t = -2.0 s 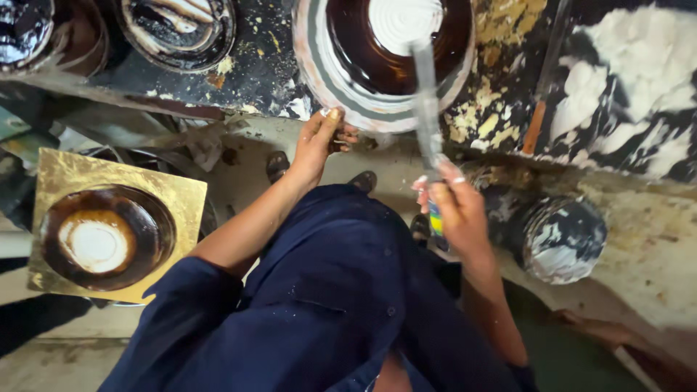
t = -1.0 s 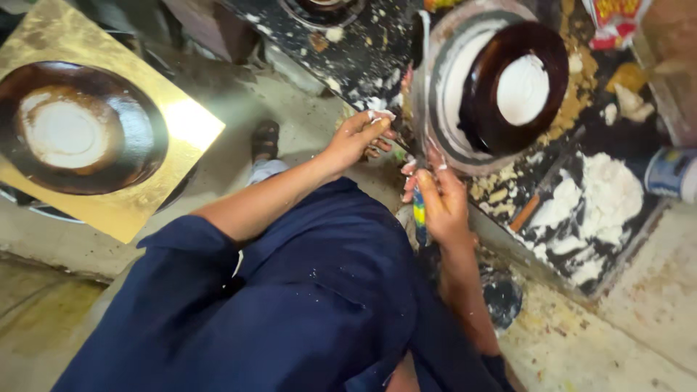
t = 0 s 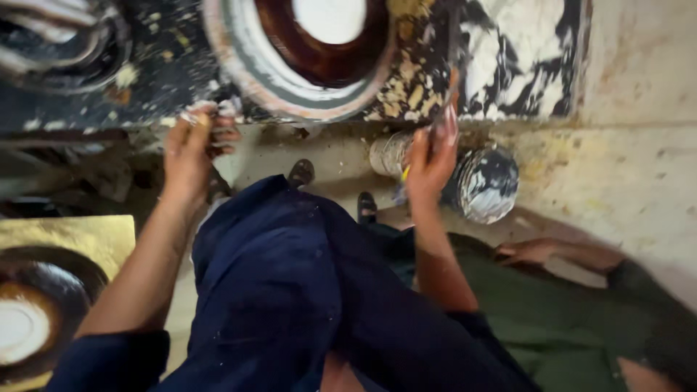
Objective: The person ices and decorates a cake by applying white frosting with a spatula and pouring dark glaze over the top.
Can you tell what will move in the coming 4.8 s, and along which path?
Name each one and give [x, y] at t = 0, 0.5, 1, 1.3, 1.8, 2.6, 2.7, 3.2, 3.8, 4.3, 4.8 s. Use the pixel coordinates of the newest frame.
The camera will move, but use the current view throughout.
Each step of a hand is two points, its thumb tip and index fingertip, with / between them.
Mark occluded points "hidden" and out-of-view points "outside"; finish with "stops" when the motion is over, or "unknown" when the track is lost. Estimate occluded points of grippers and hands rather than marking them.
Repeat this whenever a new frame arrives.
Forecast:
metal spatula with yellow-green taped handle: [440, 125] [424, 85] stops
long serrated knife with orange handle: [454, 54] [445, 53] [454, 28] [278, 117] [327, 142] [249, 6] [261, 3] [273, 2] [277, 1] outside outside
round metal cake turntable: [300, 96] [300, 96] [300, 96] [300, 96] [300, 96] [302, 76] [303, 74] [298, 74] [293, 74] [290, 71] [282, 69]
round cake with dark glaze and white frosting: [323, 27] [323, 27] [323, 27] [323, 27] [323, 27] outside outside outside outside outside outside
left hand: [202, 116]/[214, 108] [217, 124]/[238, 123] [296, 159]/[289, 146] [289, 142]/[291, 136] [115, 123]/[138, 111] [258, 103]/[284, 89] [258, 101]/[287, 88] [250, 98]/[281, 86] [227, 89]/[263, 76] [232, 91]/[267, 80] [223, 94]/[258, 78]
right hand: [417, 133]/[434, 115] [437, 96]/[451, 78] [421, 84]/[421, 87] [335, 162]/[326, 148] [363, 171]/[337, 148] outside outside outside outside outside outside

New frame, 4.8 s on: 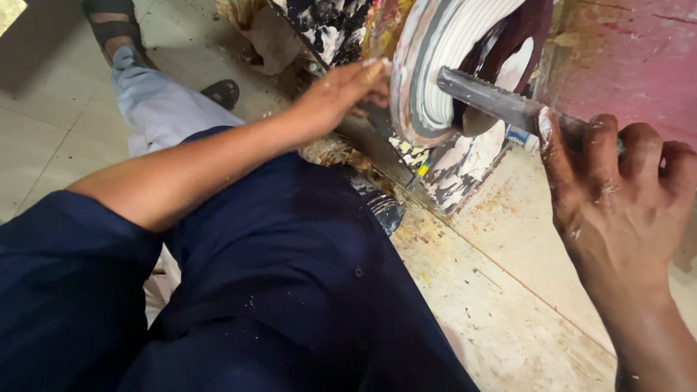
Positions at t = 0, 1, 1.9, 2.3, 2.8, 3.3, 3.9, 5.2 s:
long serrated knife with orange handle: [529, 115] [517, 119] [521, 122] [518, 129] [523, 133] [530, 132] [528, 135] [541, 122]
round metal cake turntable: [408, 83] [414, 85] [420, 87] [420, 90] [425, 94] [430, 94] [430, 93] [428, 88]
round cake with dark glaze and white frosting: [490, 61] [495, 66] [502, 69] [503, 80] [511, 92] [517, 93] [516, 91] [515, 86]
left hand: [374, 68]/[391, 70] [383, 55]/[401, 64] [389, 50]/[407, 54] [383, 57]/[404, 60] [380, 51]/[402, 62] [385, 37]/[410, 48] [394, 54]/[411, 65] [401, 88]/[405, 86]
right hand: [572, 162]/[563, 128] [561, 158]/[553, 126] [559, 162]/[552, 128] [560, 167]/[550, 130] [560, 173]/[550, 134] [563, 178]/[552, 129] [568, 187]/[551, 132] [579, 174]/[569, 122]

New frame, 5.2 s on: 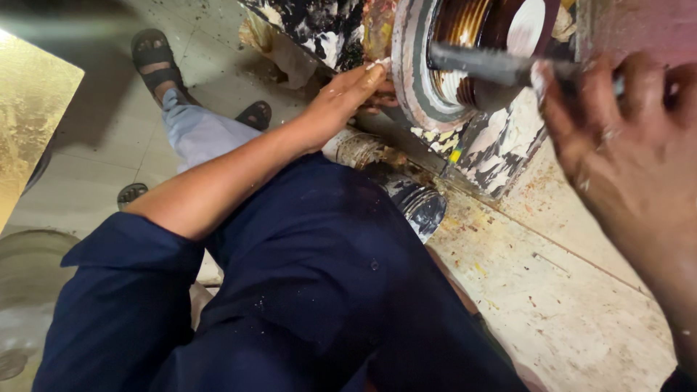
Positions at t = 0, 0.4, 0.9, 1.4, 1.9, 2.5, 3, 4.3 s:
long serrated knife with orange handle: [523, 72] [522, 81] [516, 81] [521, 64] [529, 54] [520, 85] [522, 81] [512, 103]
left hand: [378, 74]/[392, 72] [368, 47]/[392, 46] [360, 33]/[388, 33] [363, 61]/[388, 62] [363, 39]/[391, 39] [361, 12]/[390, 9] outside/[391, 11] [346, 21]/[374, 26]
right hand: [579, 118]/[553, 64] [592, 124]/[556, 77] [583, 115]/[545, 70] [585, 103]/[553, 59] [597, 100]/[565, 56] [580, 123]/[549, 78] [591, 122]/[551, 74] [563, 146]/[540, 104]

